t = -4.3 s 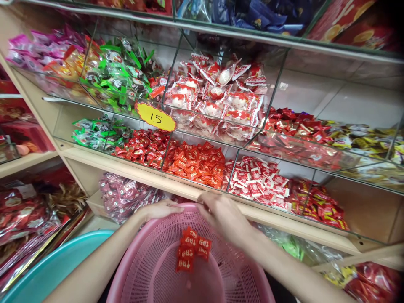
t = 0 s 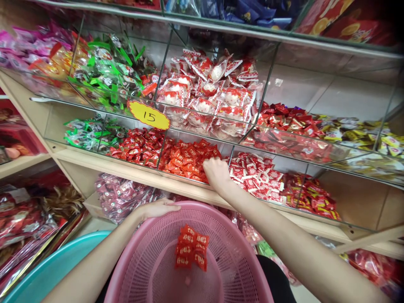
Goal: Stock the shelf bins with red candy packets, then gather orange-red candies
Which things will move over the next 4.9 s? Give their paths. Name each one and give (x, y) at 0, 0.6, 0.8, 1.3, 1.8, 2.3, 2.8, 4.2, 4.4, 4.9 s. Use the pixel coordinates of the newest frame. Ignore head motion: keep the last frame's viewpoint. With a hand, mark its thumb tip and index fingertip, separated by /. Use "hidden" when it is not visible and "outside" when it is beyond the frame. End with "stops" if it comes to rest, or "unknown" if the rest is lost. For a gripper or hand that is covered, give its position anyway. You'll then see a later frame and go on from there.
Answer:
orange-red candy packet: hidden hidden hidden hidden hidden hidden (199, 166) (201, 242) stops
right hand: (209, 166)/(208, 167) (212, 227)/(212, 235) (212, 232)/(213, 240) (209, 236)/(207, 241) (206, 214)/(204, 218) (197, 174)/(195, 170) (196, 170)/(195, 166) (205, 248)/(203, 243) (199, 220)/(200, 220) (191, 176)/(187, 173)

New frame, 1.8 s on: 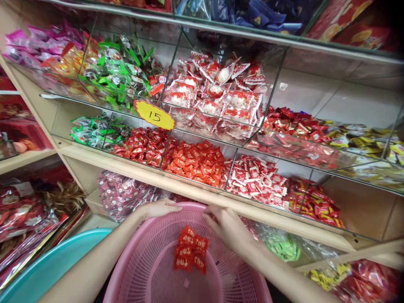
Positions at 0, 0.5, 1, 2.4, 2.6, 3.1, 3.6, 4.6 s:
orange-red candy packet: hidden hidden (202, 167) (201, 244) (200, 243) (200, 243) (200, 243) hidden
right hand: (207, 216)/(206, 220) (200, 175)/(198, 171) (199, 171)/(198, 166) (205, 250)/(203, 245) (200, 221)/(202, 221) (194, 176)/(189, 174) (195, 175)/(192, 175) (203, 232)/(204, 231)

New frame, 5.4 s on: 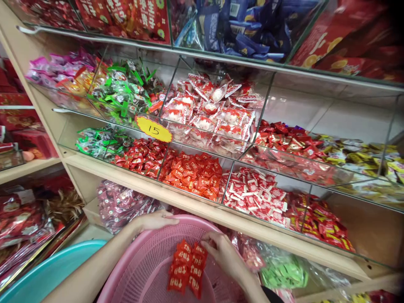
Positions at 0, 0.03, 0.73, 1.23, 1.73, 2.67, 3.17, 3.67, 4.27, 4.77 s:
orange-red candy packet: hidden hidden hidden hidden hidden (200, 190) (185, 246) (185, 242) (188, 241) (190, 242)
right hand: (204, 241)/(202, 246) (204, 242)/(202, 247) (204, 243)/(200, 248) (202, 184)/(196, 182) (205, 182)/(200, 178) (204, 193)/(197, 182) (192, 239)/(184, 240) (190, 235)/(182, 236) (192, 227)/(184, 223) (191, 192)/(196, 193)

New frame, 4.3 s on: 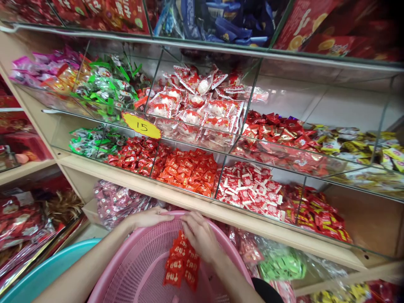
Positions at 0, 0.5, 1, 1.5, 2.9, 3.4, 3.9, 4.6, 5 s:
orange-red candy packet: hidden hidden (192, 187) (181, 223) (184, 235) stops
right hand: (186, 223)/(177, 219) (183, 188)/(189, 189) (189, 196)/(188, 182) (189, 221)/(184, 216) (189, 227)/(179, 226) (184, 201)/(176, 192) (192, 186)/(191, 185) (186, 185)/(190, 186) (189, 194)/(189, 185)

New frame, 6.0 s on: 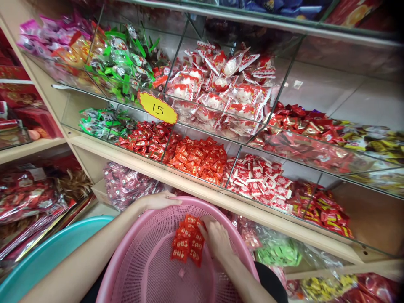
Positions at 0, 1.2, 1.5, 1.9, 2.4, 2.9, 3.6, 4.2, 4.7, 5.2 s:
orange-red candy packet: hidden hidden hidden hidden (211, 174) (199, 205) (205, 241) (201, 240) (201, 237) (199, 225)
right hand: (203, 225)/(202, 223) (201, 197)/(196, 195) (212, 173)/(210, 173) (212, 177)/(210, 175) (213, 174)/(211, 175) (203, 212)/(196, 200) (211, 248)/(207, 246) (206, 246)/(203, 246) (204, 241)/(199, 239) (200, 228)/(195, 224)

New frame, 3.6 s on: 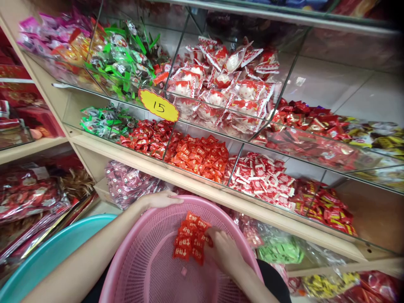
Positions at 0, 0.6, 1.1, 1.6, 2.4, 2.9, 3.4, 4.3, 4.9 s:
orange-red candy packet: (206, 238) (203, 238) (202, 234) (200, 223) (196, 214) (189, 220) (191, 219) (191, 219) hidden
orange-red candy packet: hidden hidden hidden hidden hidden hidden hidden (205, 169) (194, 218)
right hand: (213, 245)/(208, 243) (208, 244)/(205, 243) (206, 239)/(201, 237) (202, 225)/(196, 221) (199, 220)/(196, 205) (195, 232)/(187, 222) (193, 186)/(188, 180) (208, 165)/(209, 167) (198, 212)/(201, 221)

